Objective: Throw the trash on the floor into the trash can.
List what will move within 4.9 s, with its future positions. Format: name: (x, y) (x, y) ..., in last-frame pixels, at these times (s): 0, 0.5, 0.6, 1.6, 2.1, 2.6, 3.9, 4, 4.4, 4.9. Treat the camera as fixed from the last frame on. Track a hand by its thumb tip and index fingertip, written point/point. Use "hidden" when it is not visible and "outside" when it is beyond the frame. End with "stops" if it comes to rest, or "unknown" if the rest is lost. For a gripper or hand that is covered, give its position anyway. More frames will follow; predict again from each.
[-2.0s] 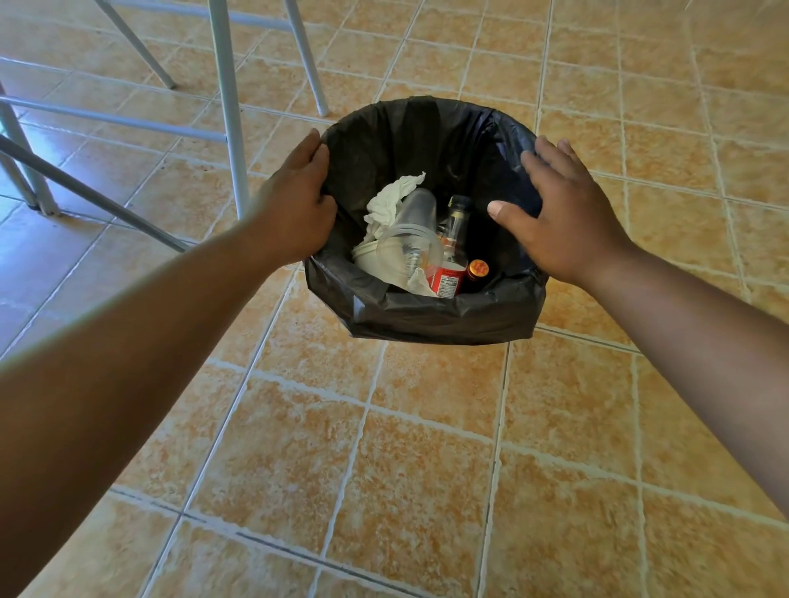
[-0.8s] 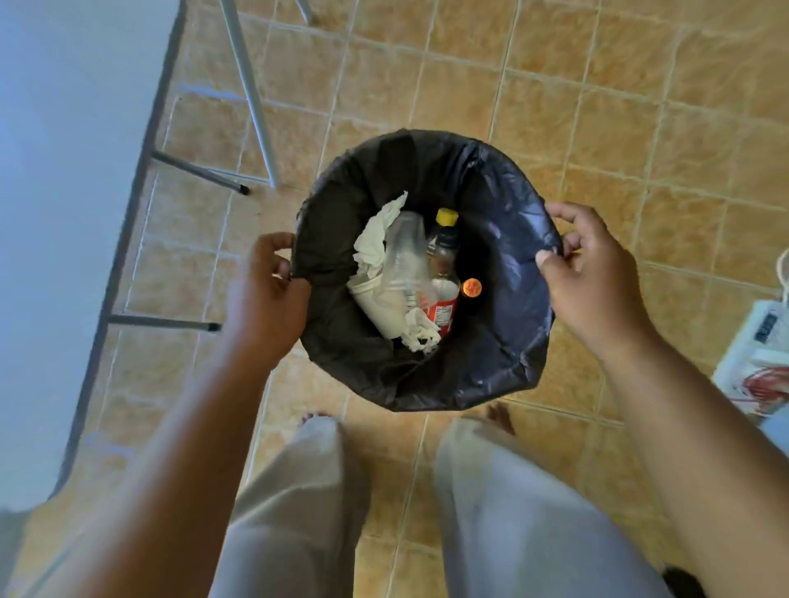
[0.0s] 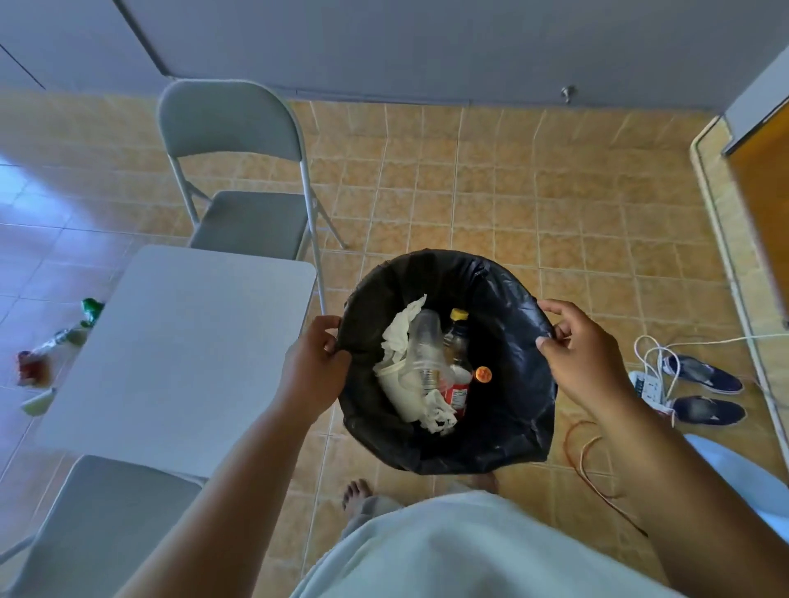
trash can with black liner: (446, 361) (491, 329) (502, 327) (453, 164) (411, 88) (377, 28) outside outside outside outside
left hand: (339, 353)/(347, 323) (375, 319)/(380, 287) (387, 319)/(394, 287) (362, 165)/(364, 136) (333, 90)/(332, 69) (312, 42)/(309, 23) outside outside outside (47, 2)/outside
right hand: (539, 336)/(536, 301) (588, 299)/(587, 264) (600, 296)/(596, 260) (532, 135)/(533, 104) (474, 61)/(470, 39) outside outside outside outside outside

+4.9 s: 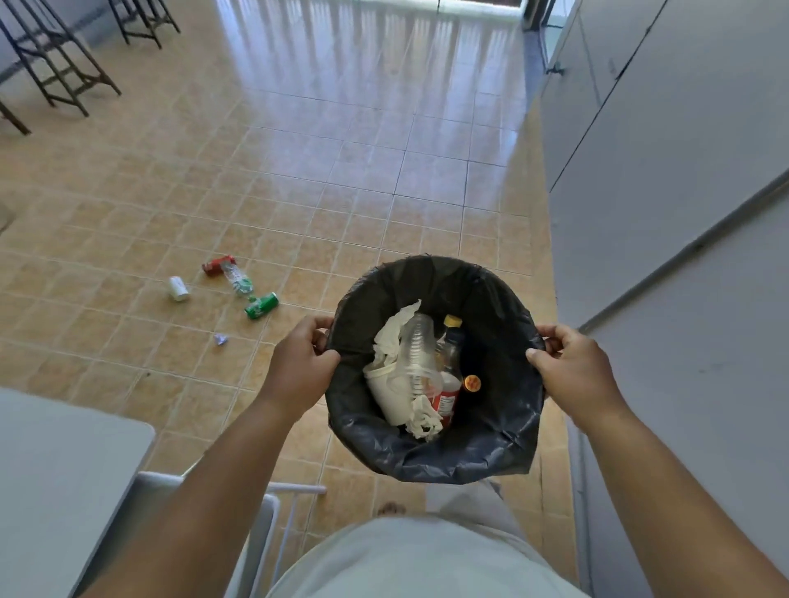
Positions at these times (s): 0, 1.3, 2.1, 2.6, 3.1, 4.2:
trash can with black liner: (435, 369) (214, 190) (162, 208) (176, 269) (144, 296) (142, 309)
left hand: (333, 355)/(344, 327) (136, 217)/(126, 196) (120, 244)/(100, 234) (146, 300)/(130, 297) (130, 327)/(120, 313) (120, 323)/(96, 328)
right hand: (529, 349)/(529, 331) (250, 142)/(241, 131) (168, 162)/(157, 160) (181, 226)/(172, 227) (162, 259)/(144, 259) (148, 275)/(133, 273)

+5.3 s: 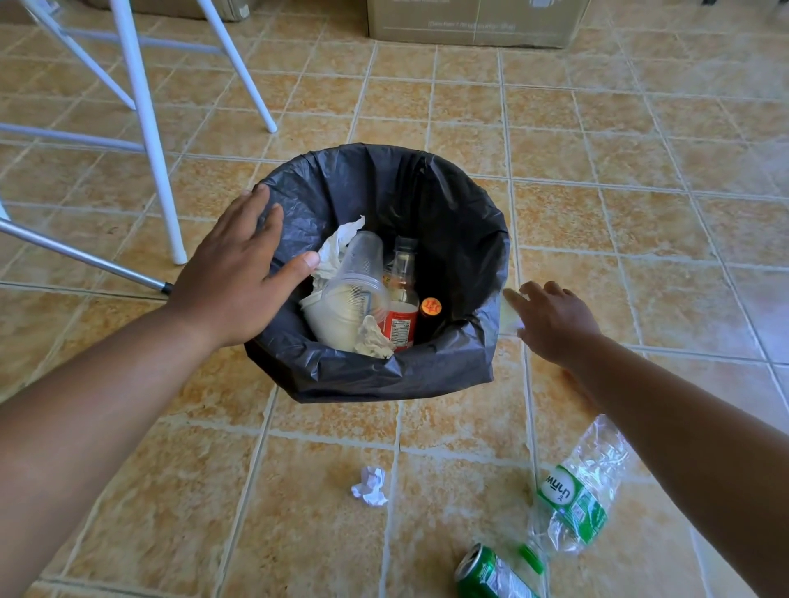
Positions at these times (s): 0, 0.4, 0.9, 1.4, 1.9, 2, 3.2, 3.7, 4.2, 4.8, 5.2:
white paper cup: (509, 316) (522, 100) (479, 339) stops
red Coca-Cola can: (607, 390) (607, 390) (607, 390) (607, 390) (607, 390) (607, 390) (740, 142) (525, 267) (528, 283) (576, 328) (576, 328)
left hand: (311, 253)/(278, 196) (311, 254)/(276, 196) (310, 250)/(277, 194) (393, 254)/(356, 199) (429, 249)/(386, 197) (430, 252)/(386, 196) stops
right hand: (523, 325)/(511, 287) (510, 152)/(552, 96) (426, 250)/(455, 198) (508, 248)/(545, 194) (551, 251)/(587, 202) (553, 249)/(586, 195) (697, 160)/(768, 128) (505, 270)/(534, 213) (503, 269)/(519, 233) (666, 193)/(660, 177) (578, 407)/(614, 398)

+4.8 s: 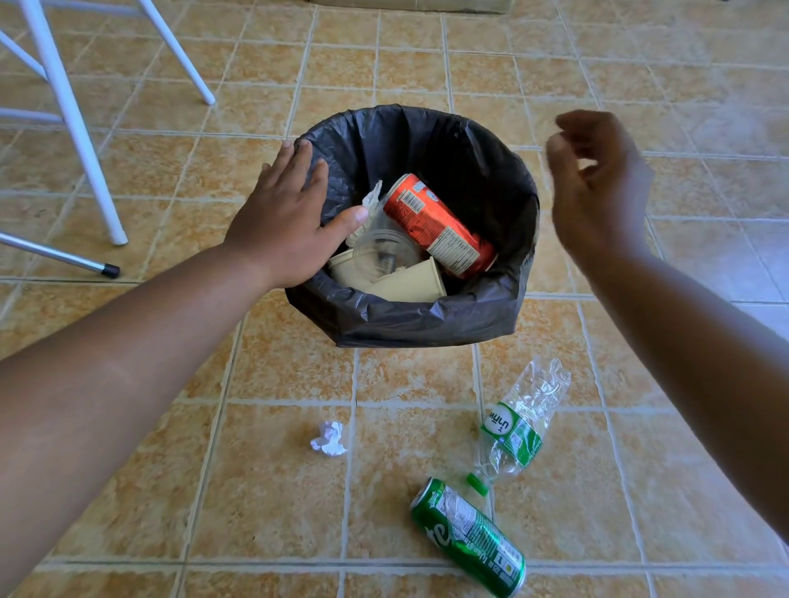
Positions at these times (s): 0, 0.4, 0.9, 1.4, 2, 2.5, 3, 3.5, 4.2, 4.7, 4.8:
clear plastic bottle with green label: (519, 423) (519, 423) (514, 418) (552, 331) (440, 189) (372, 202) (368, 208) stops
green Sprite can: (467, 536) (467, 536) (467, 536) (467, 536) (467, 536) (467, 536) (467, 536) (467, 536) (468, 537) (412, 468) (395, 426)
left hand: (362, 210)/(321, 155) (361, 209)/(321, 155) (361, 208)/(323, 155) (359, 208)/(323, 156) (345, 187)/(322, 153) (349, 189)/(310, 139) (355, 199)/(319, 151) stops
right hand: (561, 136)/(560, 123) (517, 350)/(549, 340) (513, 357)/(552, 362) (554, 257)/(564, 263) (488, 52)/(498, 70) (385, 159)/(391, 103) (386, 221)/(377, 178) (394, 229)/(385, 200) (436, 522)/(444, 467) (390, 443)/(389, 401) (393, 392)/(371, 336)

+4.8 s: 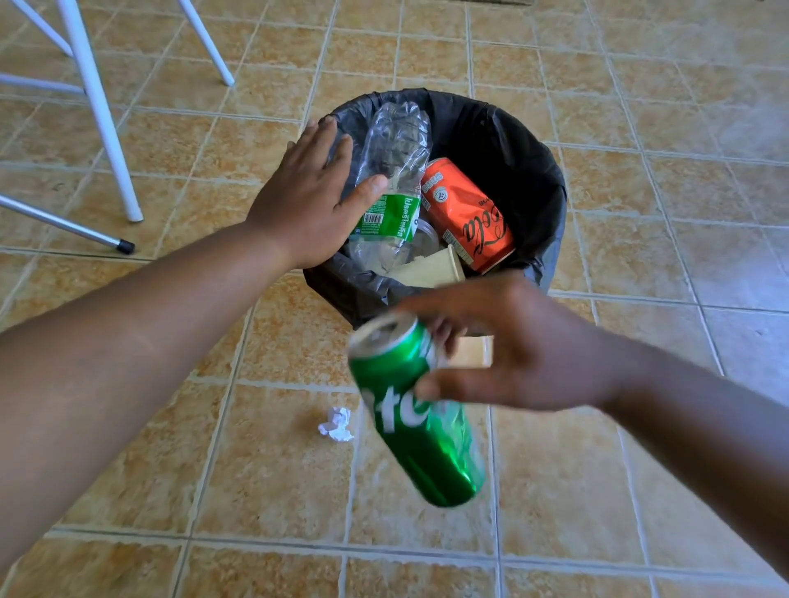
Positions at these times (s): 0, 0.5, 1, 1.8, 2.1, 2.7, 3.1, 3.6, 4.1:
green Sprite can: (415, 409) (486, 168) (464, 213) (451, 210) stops
small crumpled white paper: (337, 424) (337, 424) (337, 424) (337, 424) (343, 423) (337, 417) (413, 235) (407, 272) (407, 272)
right hand: (415, 375)/(392, 319) (493, 110)/(511, 93) (455, 174)/(478, 142) (361, 451)/(318, 417) (368, 426)/(337, 411) (340, 416)/(349, 406) (420, 242)/(420, 213) (441, 219)/(440, 201) (530, 174)/(531, 159)

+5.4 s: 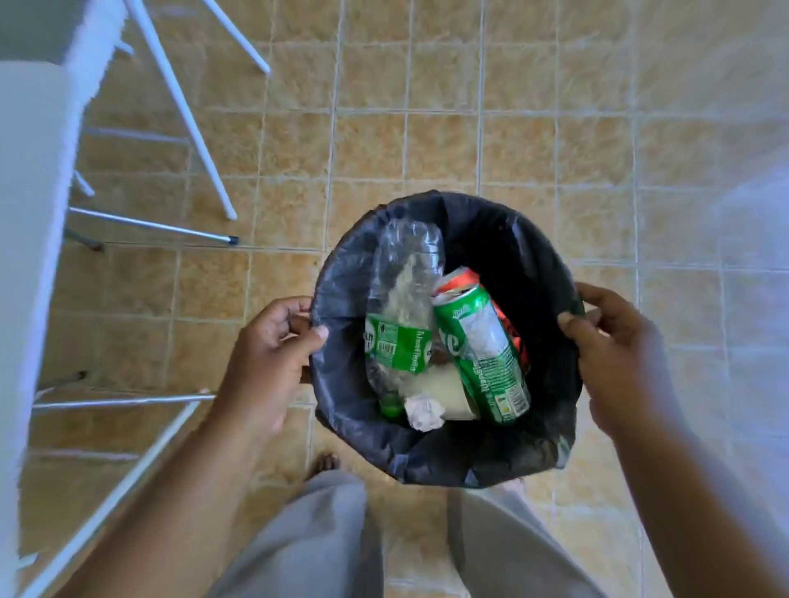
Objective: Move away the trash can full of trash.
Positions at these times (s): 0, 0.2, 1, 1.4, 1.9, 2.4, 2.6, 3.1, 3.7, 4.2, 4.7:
trash can with black liner: (445, 338) (480, 411) hidden hidden hidden hidden hidden hidden hidden hidden outside
white paper cup: (441, 391) (476, 522) hidden hidden hidden hidden hidden hidden hidden hidden outside
red Coca-Cola can: (475, 302) (558, 360) hidden hidden hidden hidden hidden hidden hidden hidden hidden
clear plastic bottle with green label: (403, 316) (403, 370) hidden hidden hidden hidden hidden hidden hidden hidden outside
green Sprite can: (482, 353) (543, 435) hidden hidden hidden hidden hidden hidden hidden hidden outside
small crumpled white paper: (424, 413) (439, 530) hidden hidden hidden hidden hidden hidden outside outside outside
left hand: (322, 330)/(323, 308) (249, 396)/(245, 352) unknown
right hand: (561, 316)/(560, 286) (716, 378)/(709, 315) unknown

